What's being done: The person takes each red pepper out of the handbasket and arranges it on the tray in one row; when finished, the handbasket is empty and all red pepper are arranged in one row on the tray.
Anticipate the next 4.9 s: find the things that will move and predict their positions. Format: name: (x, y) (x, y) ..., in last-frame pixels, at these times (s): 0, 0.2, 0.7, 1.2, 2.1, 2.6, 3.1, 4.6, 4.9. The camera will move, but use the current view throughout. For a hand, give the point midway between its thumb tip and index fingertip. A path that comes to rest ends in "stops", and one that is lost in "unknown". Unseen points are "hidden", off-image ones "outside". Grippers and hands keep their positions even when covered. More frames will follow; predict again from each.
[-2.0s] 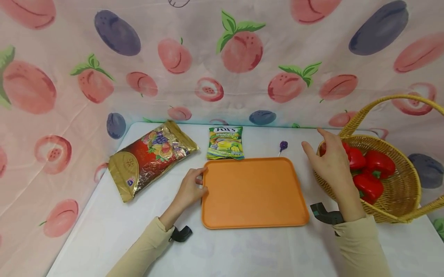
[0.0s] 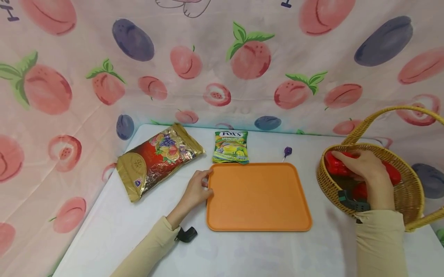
red bell pepper: (340, 163) (340, 164) (343, 160) (345, 157) (326, 147) (319, 146) (313, 146) (287, 148) (280, 149)
right hand: (342, 155) (345, 156) (352, 151) (355, 149) (334, 138) (326, 137) (319, 139) (292, 144) (284, 145)

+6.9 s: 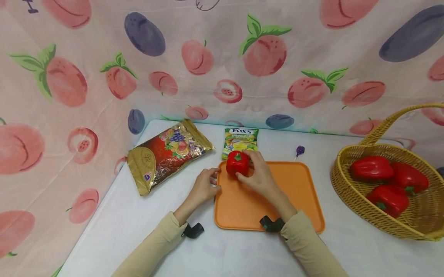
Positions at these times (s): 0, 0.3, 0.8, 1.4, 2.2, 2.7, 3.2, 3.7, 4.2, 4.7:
right hand: (240, 163) (239, 163) (239, 163) (239, 164) (238, 165) (237, 166) (238, 165) (241, 164) (245, 163) (250, 162)

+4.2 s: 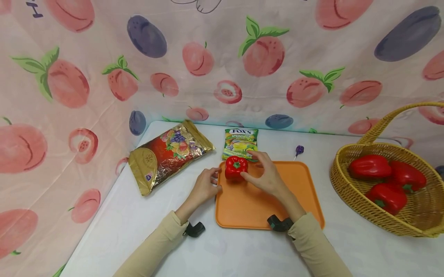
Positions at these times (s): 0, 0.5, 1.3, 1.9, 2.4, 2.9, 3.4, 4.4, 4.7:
right hand: (245, 162) (250, 161) (257, 159) (258, 158) (260, 157) (263, 156) (270, 155) (285, 149) (291, 146)

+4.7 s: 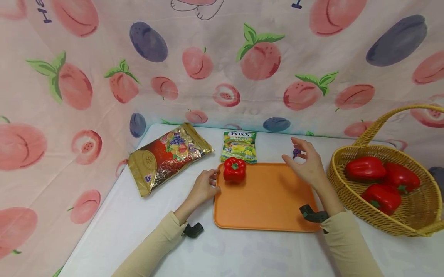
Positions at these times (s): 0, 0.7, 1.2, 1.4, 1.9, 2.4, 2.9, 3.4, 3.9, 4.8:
right hand: (288, 148) (304, 143) (313, 142) (318, 141) (334, 137) (346, 135) (352, 133) (354, 134) (356, 140) (358, 147)

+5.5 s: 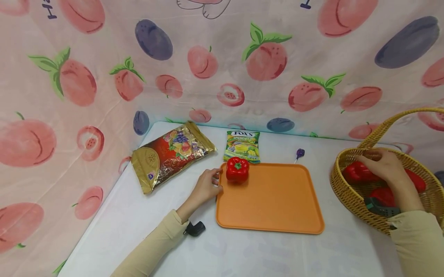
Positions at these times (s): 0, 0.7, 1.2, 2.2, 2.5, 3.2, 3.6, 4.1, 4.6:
red bell pepper: (363, 172) (360, 171) (359, 169) (362, 158) (364, 152) (351, 144) (335, 143) (320, 144) (305, 150)
right hand: (363, 153) (361, 158) (361, 158) (370, 151) (373, 144) (360, 135) (342, 133) (325, 136) (309, 141)

